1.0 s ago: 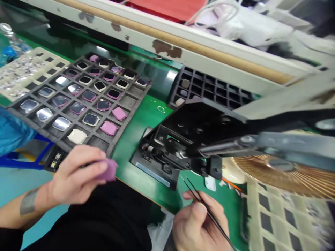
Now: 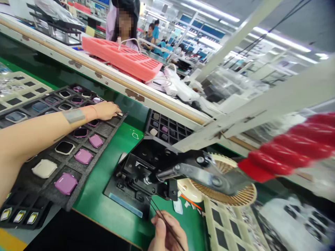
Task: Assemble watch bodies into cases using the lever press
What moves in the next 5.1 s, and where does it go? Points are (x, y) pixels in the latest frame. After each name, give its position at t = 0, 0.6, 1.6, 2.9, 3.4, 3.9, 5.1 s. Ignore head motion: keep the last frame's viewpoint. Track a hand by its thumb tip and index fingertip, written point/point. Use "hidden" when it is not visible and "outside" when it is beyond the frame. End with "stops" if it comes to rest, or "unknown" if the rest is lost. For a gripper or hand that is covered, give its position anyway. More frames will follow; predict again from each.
black tweezers: (167, 225) (172, 237) (148, 247) (192, 238) (180, 238) stops
cream watch body: (119, 113) hidden (128, 205) (140, 230) (137, 231) (135, 232) (135, 234)
right hand: (159, 216)/(163, 216) (164, 229)/(164, 225) (145, 236)/(145, 232) (200, 235)/(192, 222) (262, 242)/(259, 240) (276, 244)/(273, 246) (144, 229)/(139, 231)

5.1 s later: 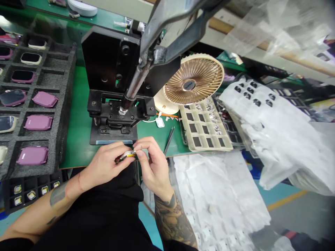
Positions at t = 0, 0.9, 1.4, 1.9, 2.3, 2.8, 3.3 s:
cream watch body: (128, 155) (124, 156) (124, 151) (124, 146) (124, 143) (125, 141) (124, 149)
cream watch back cover: hidden hidden hidden hidden (144, 157) (125, 139) (124, 147)
right hand: (138, 149)/(134, 152) (126, 164)/(127, 150) (169, 178)/(175, 165) (216, 213)/(214, 205) (147, 163)/(150, 154) (132, 146)/(131, 135) (128, 147)/(127, 146)

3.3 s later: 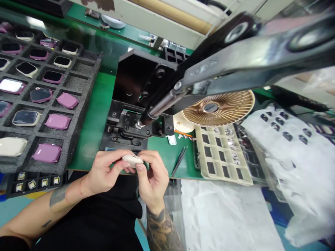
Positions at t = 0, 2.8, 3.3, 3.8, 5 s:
black tweezers: (179, 161) hidden hidden (177, 168) (160, 180)
cream watch body: (70, 48) hidden hidden (127, 157) (121, 153)
left hand: (129, 159)/(136, 157) (78, 56)/(79, 51) (65, 127)/(78, 111) (131, 162)/(138, 150) (125, 156)/(128, 140)

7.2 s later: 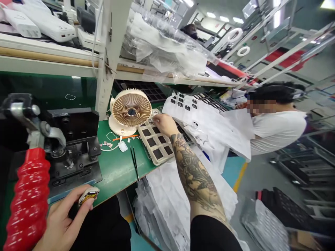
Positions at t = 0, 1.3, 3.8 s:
cream watch body: (88, 197) (79, 197) hidden
left hand: (88, 201)/(90, 189) (79, 194)/(88, 183) unknown
right hand: (155, 122)/(152, 121) (88, 196)/(87, 201) (105, 209)/(106, 205)

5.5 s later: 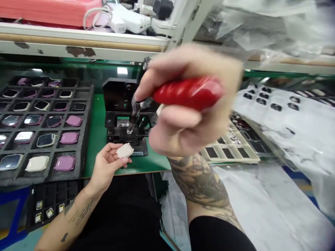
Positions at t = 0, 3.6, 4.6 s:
black tweezers: hidden (185, 165) (143, 154)
cream watch body: (66, 94) (77, 170) (114, 151)
left hand: (130, 156)/(123, 146) (92, 188)/(94, 168) (118, 154)/(118, 142)

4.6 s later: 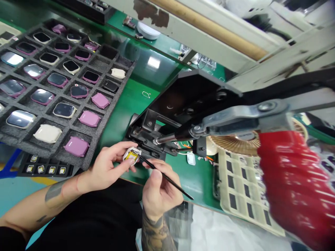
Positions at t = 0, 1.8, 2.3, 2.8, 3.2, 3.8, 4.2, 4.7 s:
black tweezers: (166, 178) (183, 206) (172, 184) (288, 163) (221, 193) (208, 190) (208, 190) hidden
cream watch body: (131, 156) (132, 156) (131, 157) (148, 170) (145, 168) (148, 181) (148, 181) (154, 178)
left hand: (134, 161)/(138, 147) (133, 163)/(138, 145) (129, 154)/(137, 142) (149, 170)/(150, 155) (145, 174)/(144, 162) (150, 190)/(152, 177) (149, 186)/(153, 178) (154, 181)/(159, 178)
right hand: (152, 169)/(153, 165) (168, 197)/(165, 186) (168, 181)/(163, 179) (253, 157)/(236, 158) (219, 184)/(213, 172) (266, 177)/(268, 179) (283, 187)/(278, 190) (184, 185)/(185, 182)

